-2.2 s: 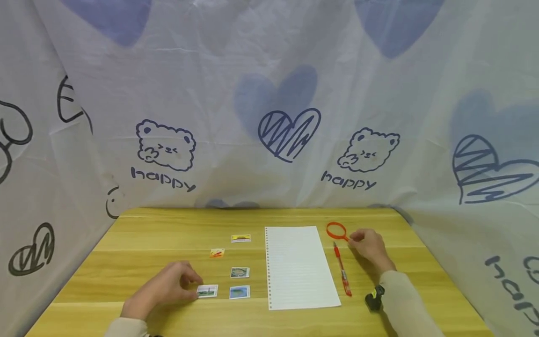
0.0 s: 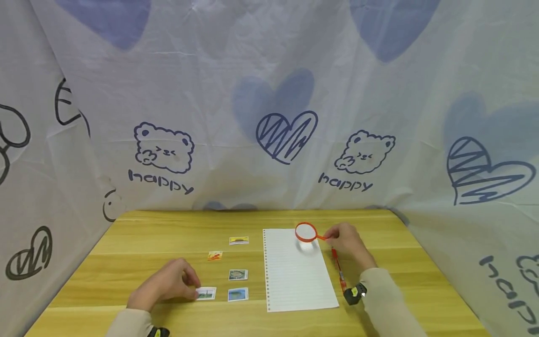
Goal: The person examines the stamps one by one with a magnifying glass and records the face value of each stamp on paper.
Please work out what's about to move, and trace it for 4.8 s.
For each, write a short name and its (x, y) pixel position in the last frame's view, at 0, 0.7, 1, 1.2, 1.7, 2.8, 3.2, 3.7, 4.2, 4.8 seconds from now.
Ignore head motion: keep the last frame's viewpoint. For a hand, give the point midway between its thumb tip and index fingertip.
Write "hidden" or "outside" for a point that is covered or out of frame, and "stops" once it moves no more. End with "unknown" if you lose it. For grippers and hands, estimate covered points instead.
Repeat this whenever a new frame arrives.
red magnifying glass: (307, 232) (281, 239) (273, 243) (267, 247) (252, 255) (229, 269) (223, 274) (218, 282) (215, 285) (214, 289)
right hand: (322, 237) (299, 242) (292, 245) (287, 248) (273, 254) (254, 265) (248, 269) (244, 276) (241, 280) (239, 281)

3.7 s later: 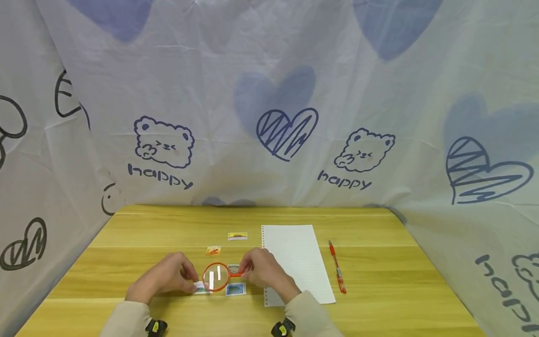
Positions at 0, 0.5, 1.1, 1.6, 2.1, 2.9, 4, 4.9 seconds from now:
red magnifying glass: (216, 277) (214, 280) (213, 284) (212, 286) (211, 287) (212, 286) (238, 267) (272, 252)
right hand: (242, 271) (239, 275) (238, 276) (237, 278) (236, 279) (237, 278) (260, 264) (291, 253)

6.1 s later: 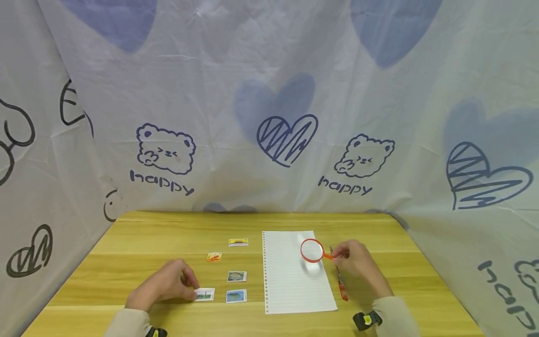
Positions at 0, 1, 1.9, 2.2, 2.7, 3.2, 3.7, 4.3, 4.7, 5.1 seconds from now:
red magnifying glass: (312, 250) (338, 248) (360, 249) (364, 249) (369, 251) (372, 253) stops
right hand: (329, 255) (351, 255) (372, 257) (377, 258) (381, 260) (384, 262) (385, 262) (385, 264) (386, 265) (380, 251)

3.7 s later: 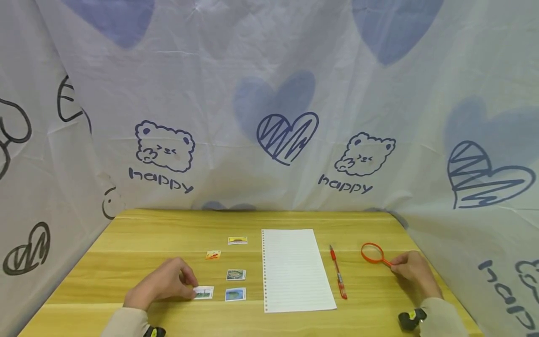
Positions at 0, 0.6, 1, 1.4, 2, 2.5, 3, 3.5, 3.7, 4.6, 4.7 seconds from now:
left hand: (198, 286) (198, 286) (198, 286) (200, 283) (233, 256) (257, 255) (265, 259) stops
right hand: (384, 261) (385, 263) (385, 264) (380, 250) (350, 247) (333, 250) (330, 255) stops

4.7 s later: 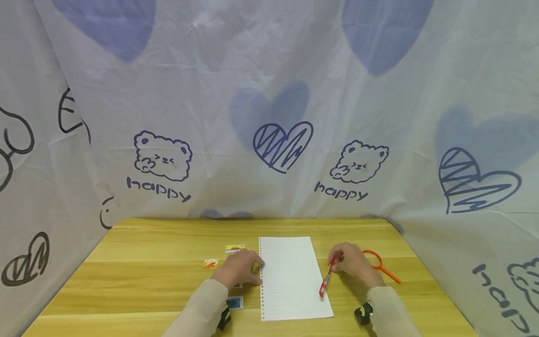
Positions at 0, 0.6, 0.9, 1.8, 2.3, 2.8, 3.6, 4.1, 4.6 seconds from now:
red pen: (328, 273) (326, 248) (323, 238) (305, 237) (300, 239) (292, 240) stops
right hand: (326, 261) (321, 252) (311, 245) (291, 241) (282, 243) (275, 246) stops

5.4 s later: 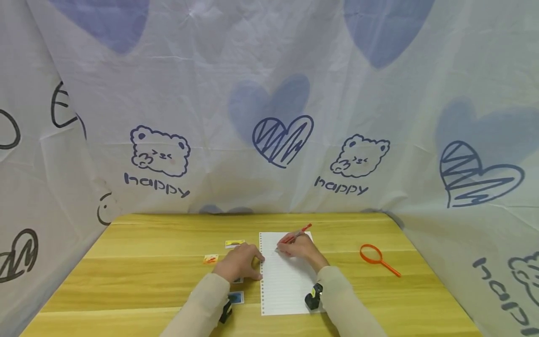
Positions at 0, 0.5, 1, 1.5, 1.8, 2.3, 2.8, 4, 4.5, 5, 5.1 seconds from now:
red pen: (294, 237) (297, 236) (304, 239) (315, 251) (322, 255) (333, 262) (336, 267) (341, 269) stops
right hand: (277, 242) (280, 241) (291, 239) (306, 239) (314, 241) (325, 244) (328, 247) (331, 246) stops

